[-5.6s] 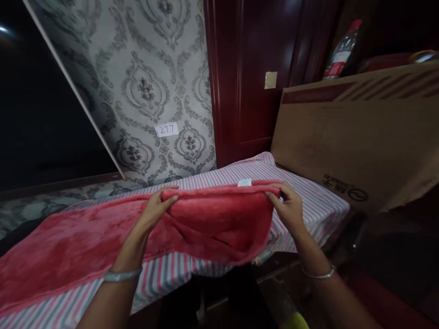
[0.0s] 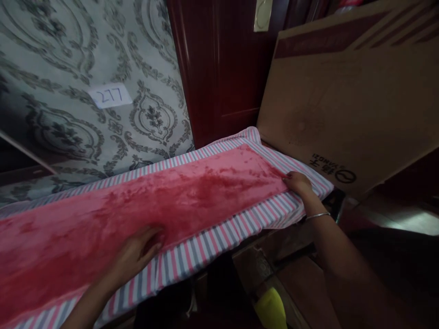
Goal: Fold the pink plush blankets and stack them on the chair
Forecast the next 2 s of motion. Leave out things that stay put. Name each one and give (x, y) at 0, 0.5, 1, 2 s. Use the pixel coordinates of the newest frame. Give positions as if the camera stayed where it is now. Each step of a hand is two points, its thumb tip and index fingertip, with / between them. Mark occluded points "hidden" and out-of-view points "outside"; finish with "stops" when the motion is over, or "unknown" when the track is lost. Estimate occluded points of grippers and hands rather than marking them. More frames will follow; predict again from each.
pink plush blanket: (134, 224) (161, 210) (165, 217) (169, 200)
left hand: (159, 241)/(163, 231) (142, 182)/(144, 180) (145, 180)/(144, 183) (152, 172)/(150, 176)
right hand: (283, 179)/(285, 177) (253, 150)/(252, 152) (240, 147)/(241, 148) (247, 145)/(250, 146)

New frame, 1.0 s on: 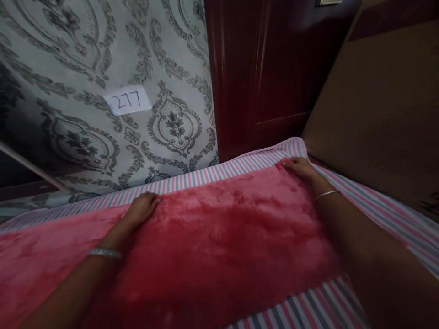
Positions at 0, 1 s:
pink plush blanket: (178, 256) (184, 231)
left hand: (158, 200)/(157, 201) (168, 191)/(165, 194)
right hand: (281, 163)/(283, 166) (290, 161)/(294, 162)

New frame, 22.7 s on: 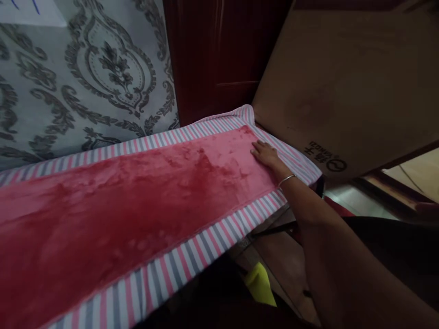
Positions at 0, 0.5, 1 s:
pink plush blanket: (113, 206) (91, 218) (84, 228)
right hand: (251, 151)/(252, 145) (276, 163)/(278, 162) (261, 171)/(264, 161)

